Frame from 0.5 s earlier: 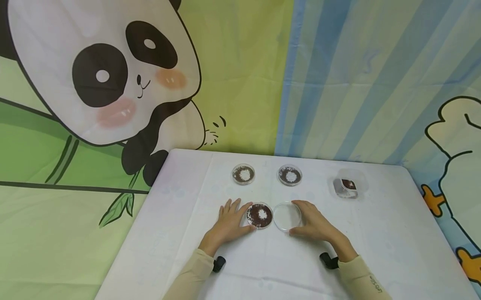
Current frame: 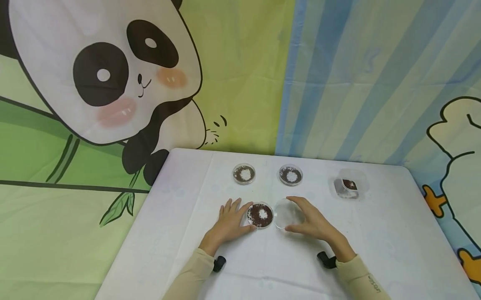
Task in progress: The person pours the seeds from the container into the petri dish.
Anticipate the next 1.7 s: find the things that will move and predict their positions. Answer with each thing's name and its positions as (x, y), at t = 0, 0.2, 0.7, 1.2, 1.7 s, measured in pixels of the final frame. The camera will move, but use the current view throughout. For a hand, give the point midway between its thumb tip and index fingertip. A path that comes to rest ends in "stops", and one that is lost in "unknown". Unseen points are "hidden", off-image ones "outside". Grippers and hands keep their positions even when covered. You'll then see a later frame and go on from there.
clear petri dish lid: (288, 214) (286, 214) (277, 211) (267, 213) (260, 213)
right hand: (285, 214) (282, 213) (271, 210) (261, 211) (256, 213)

